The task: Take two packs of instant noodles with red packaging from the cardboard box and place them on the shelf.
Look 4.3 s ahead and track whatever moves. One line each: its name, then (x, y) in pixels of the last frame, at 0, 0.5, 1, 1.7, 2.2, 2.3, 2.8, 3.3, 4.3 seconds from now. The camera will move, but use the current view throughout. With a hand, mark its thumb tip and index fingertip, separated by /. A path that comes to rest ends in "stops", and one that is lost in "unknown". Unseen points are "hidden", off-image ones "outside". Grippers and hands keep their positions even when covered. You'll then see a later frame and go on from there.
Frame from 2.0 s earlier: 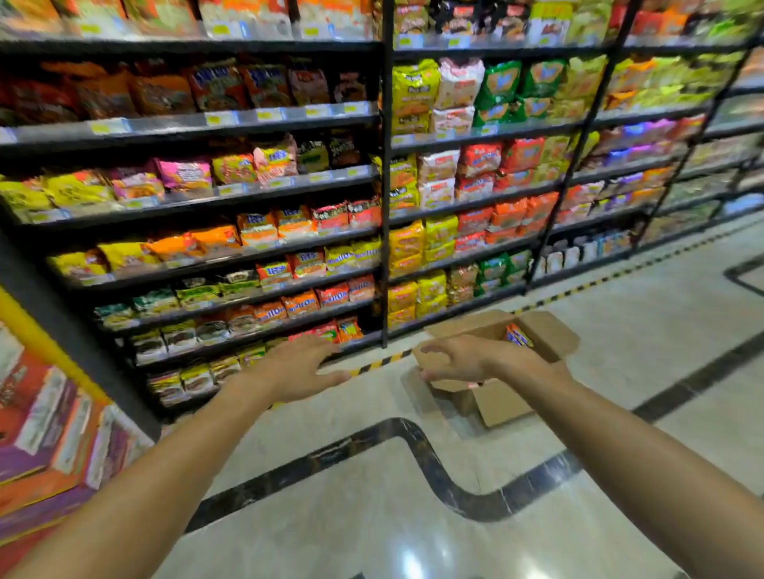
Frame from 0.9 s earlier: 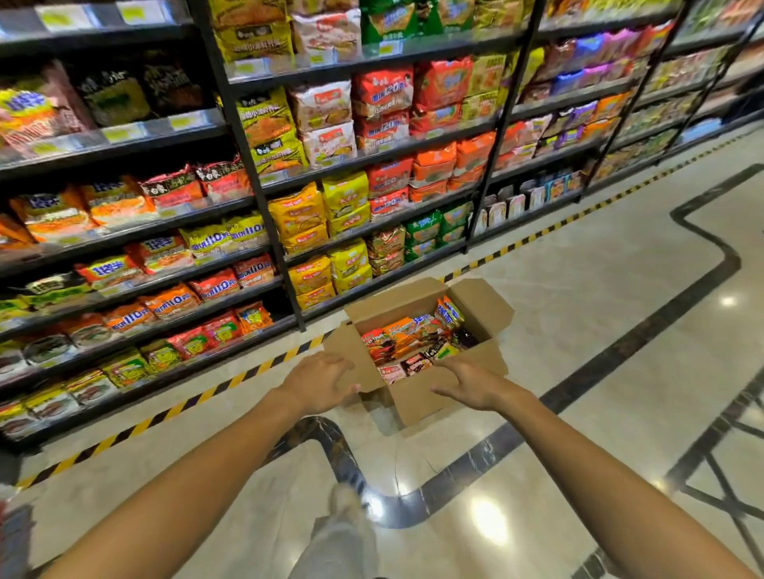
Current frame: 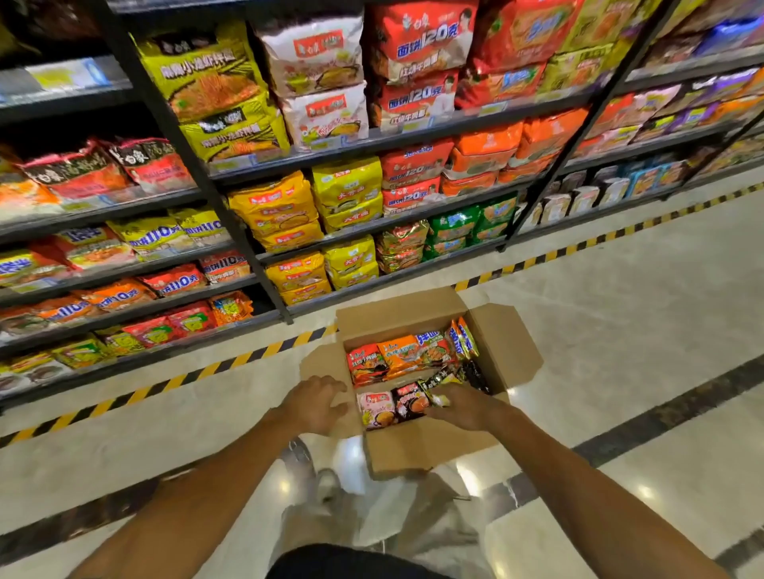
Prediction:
red instant noodle pack: (366, 364) (366, 364) (366, 364) (368, 359) (373, 355) (371, 355) (345, 348) (337, 351) (336, 339)
red instant noodle pack: hidden hidden hidden hidden hidden hidden (371, 357) (368, 358) (382, 340)
left hand: (350, 406)/(345, 388) (388, 368)/(379, 362) (375, 374)/(370, 369) (370, 365)/(349, 369) (377, 354)/(363, 362) (374, 357)/(362, 361) (346, 351)/(335, 346) (333, 355)/(327, 348) (332, 344)/(322, 336)
right hand: (424, 409)/(430, 387) (448, 360)/(448, 351) (416, 375)/(415, 367) (409, 384)/(407, 378) (406, 382)/(403, 375) (404, 382)/(401, 375) (376, 377)/(381, 375) (368, 359)/(375, 371) (385, 350)/(388, 350)

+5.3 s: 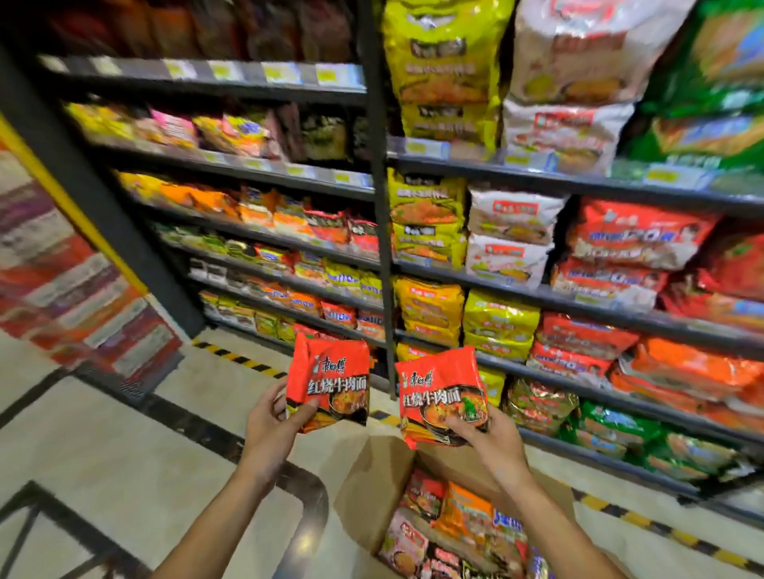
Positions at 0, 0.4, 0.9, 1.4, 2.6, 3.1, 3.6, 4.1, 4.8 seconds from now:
red instant noodle pack: (331, 380) (111, 370) outside outside outside (9, 53) (37, 23) (61, 30) (43, 36)
red instant noodle pack: (443, 396) (273, 348) (40, 295) (36, 210) (58, 94) (75, 60) (77, 37) (81, 32) (84, 37)
left hand: (311, 400)/(295, 377) (68, 398)/(52, 373) outside outside outside outside (17, 27)/(15, 21) (44, 35)/(25, 15) (54, 42)/(46, 29)
right hand: (443, 422)/(449, 408) (268, 372)/(283, 356) (35, 322)/(57, 307) (31, 222)/(50, 211) (47, 102)/(56, 98) (64, 66)/(73, 63) (63, 42)/(72, 38) (62, 31)/(71, 27) (75, 43)/(86, 45)

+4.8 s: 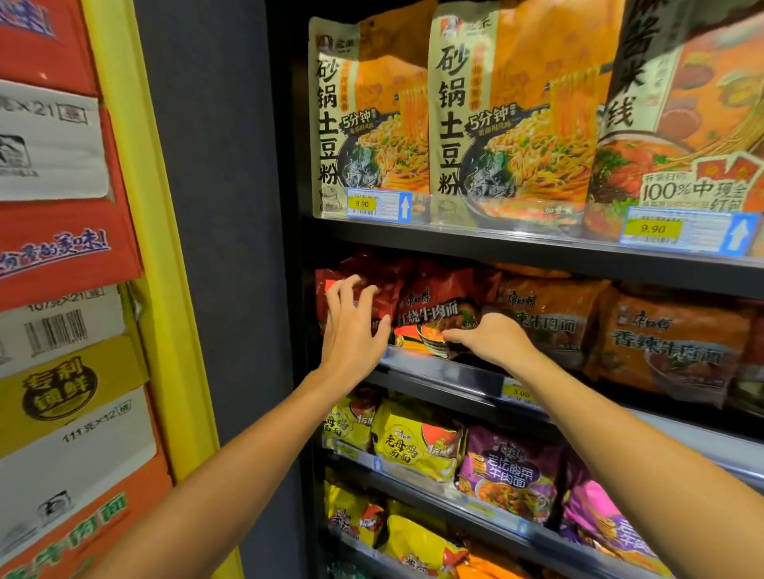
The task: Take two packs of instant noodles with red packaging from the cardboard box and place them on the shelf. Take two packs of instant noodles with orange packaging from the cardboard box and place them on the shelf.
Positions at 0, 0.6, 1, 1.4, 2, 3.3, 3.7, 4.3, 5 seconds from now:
left hand: (384, 318)/(372, 292) (395, 318)/(380, 302) (388, 317)/(372, 311) (394, 326)/(378, 300) (448, 371)/(436, 327) unknown
right hand: (442, 330)/(481, 344) (454, 338)/(491, 343) (448, 334)/(488, 354) (473, 325)/(528, 350) (542, 380)/(549, 338) unknown

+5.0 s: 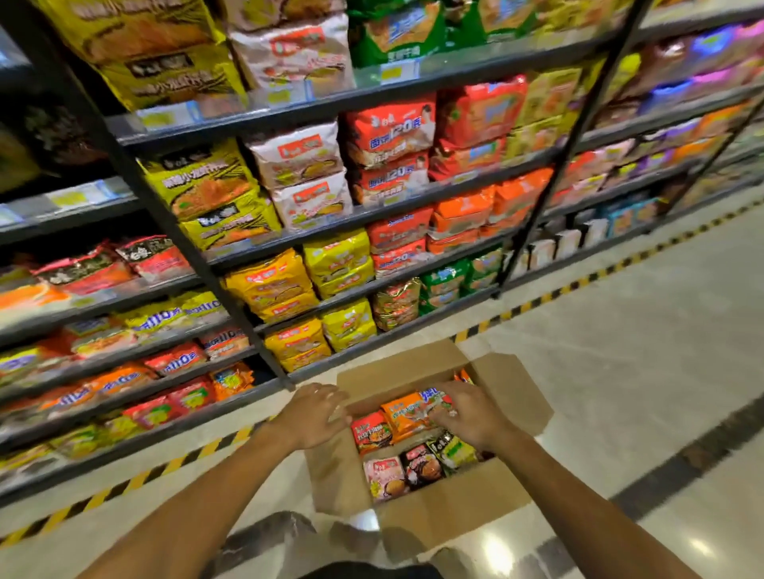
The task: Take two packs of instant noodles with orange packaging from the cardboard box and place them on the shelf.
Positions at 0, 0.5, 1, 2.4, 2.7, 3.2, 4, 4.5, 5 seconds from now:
red instant noodle pack: (371, 431) (371, 431) (371, 431) (374, 423) (372, 416) (354, 407) (344, 412) (346, 420) (332, 419)
left hand: (357, 416)/(348, 392) (352, 412)/(346, 398) (372, 432)/(366, 420) (378, 431)/(367, 435) (377, 426)/(364, 427) (358, 415)/(351, 413) (344, 424)/(340, 418) (346, 430)/(341, 424) (332, 432)/(327, 426)
right hand: (429, 415)/(432, 387) (415, 402)/(416, 377) (415, 423)/(417, 410) (403, 448)/(402, 434) (396, 447)/(396, 437) (377, 445)/(383, 444) (376, 430)/(380, 442) (368, 441)/(369, 439) (375, 423)/(380, 424)

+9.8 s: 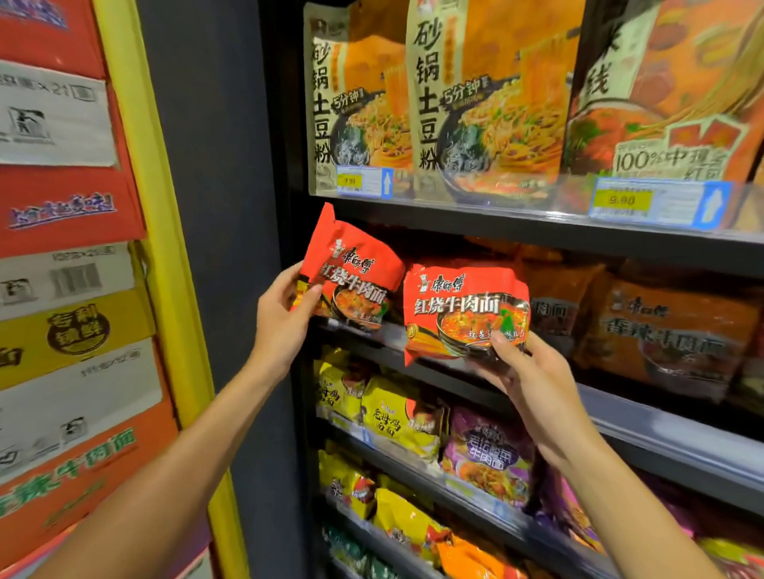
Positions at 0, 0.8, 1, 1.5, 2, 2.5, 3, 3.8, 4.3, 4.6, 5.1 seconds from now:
red instant noodle pack: (351, 276) (369, 278) (370, 278) (358, 274) (345, 279) (345, 279) (345, 279) (345, 279) hidden hidden hidden
red instant noodle pack: (466, 312) (460, 283) (453, 281) (441, 298) (430, 298) (430, 298) (430, 298) (430, 298) hidden hidden hidden
left hand: (316, 287)/(311, 264) (348, 288)/(324, 243) (345, 294)/(353, 252) (373, 315)/(364, 282) (391, 331)/(394, 292) (387, 330)/(392, 293) (398, 335)/(400, 301) outside unknown
right hand: (496, 333)/(485, 320) (474, 299)/(466, 297) (457, 292)/(463, 303) (444, 329)/(485, 333) (443, 324)/(487, 304) (417, 329)/(417, 306) (443, 346)/(448, 309) outside unknown

